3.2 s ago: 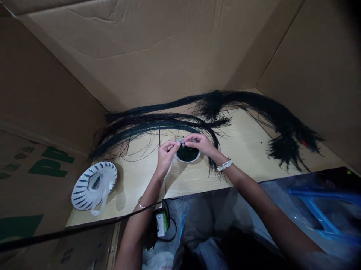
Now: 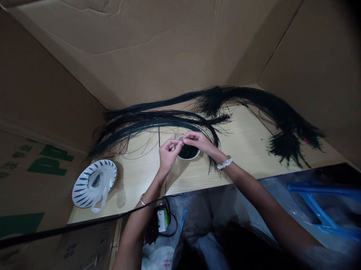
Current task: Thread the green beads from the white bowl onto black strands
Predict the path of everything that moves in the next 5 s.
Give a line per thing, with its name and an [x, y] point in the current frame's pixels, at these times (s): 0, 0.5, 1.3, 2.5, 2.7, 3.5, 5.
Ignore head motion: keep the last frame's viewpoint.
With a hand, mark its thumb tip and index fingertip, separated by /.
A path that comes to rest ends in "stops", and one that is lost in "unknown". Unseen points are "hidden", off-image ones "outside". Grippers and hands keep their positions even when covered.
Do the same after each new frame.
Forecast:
left hand: [183, 141]/[181, 144] [184, 141]/[180, 142] [176, 148]/[181, 140] [182, 141]/[180, 142] stops
right hand: [183, 142]/[183, 141] [183, 140]/[183, 143] [185, 137]/[185, 141] [185, 138]/[185, 141] [187, 148]/[185, 146] [184, 147]/[183, 147] [185, 141]/[182, 139]

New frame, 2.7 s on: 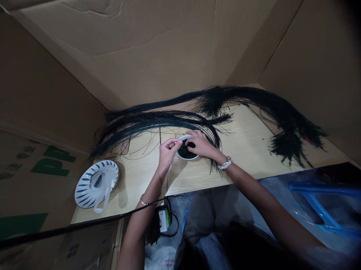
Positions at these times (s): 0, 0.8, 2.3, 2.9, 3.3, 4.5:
right hand: [188, 148]/[186, 147] [186, 147]/[184, 147] [186, 141]/[184, 139] stops

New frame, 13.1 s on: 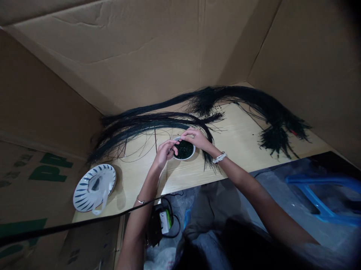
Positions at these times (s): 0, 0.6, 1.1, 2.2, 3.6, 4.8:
right hand: [180, 137]/[181, 139] [181, 138]/[181, 139] [179, 141]/[179, 142] [181, 148]/[181, 147] [182, 137]/[180, 134] [180, 140]/[179, 138]

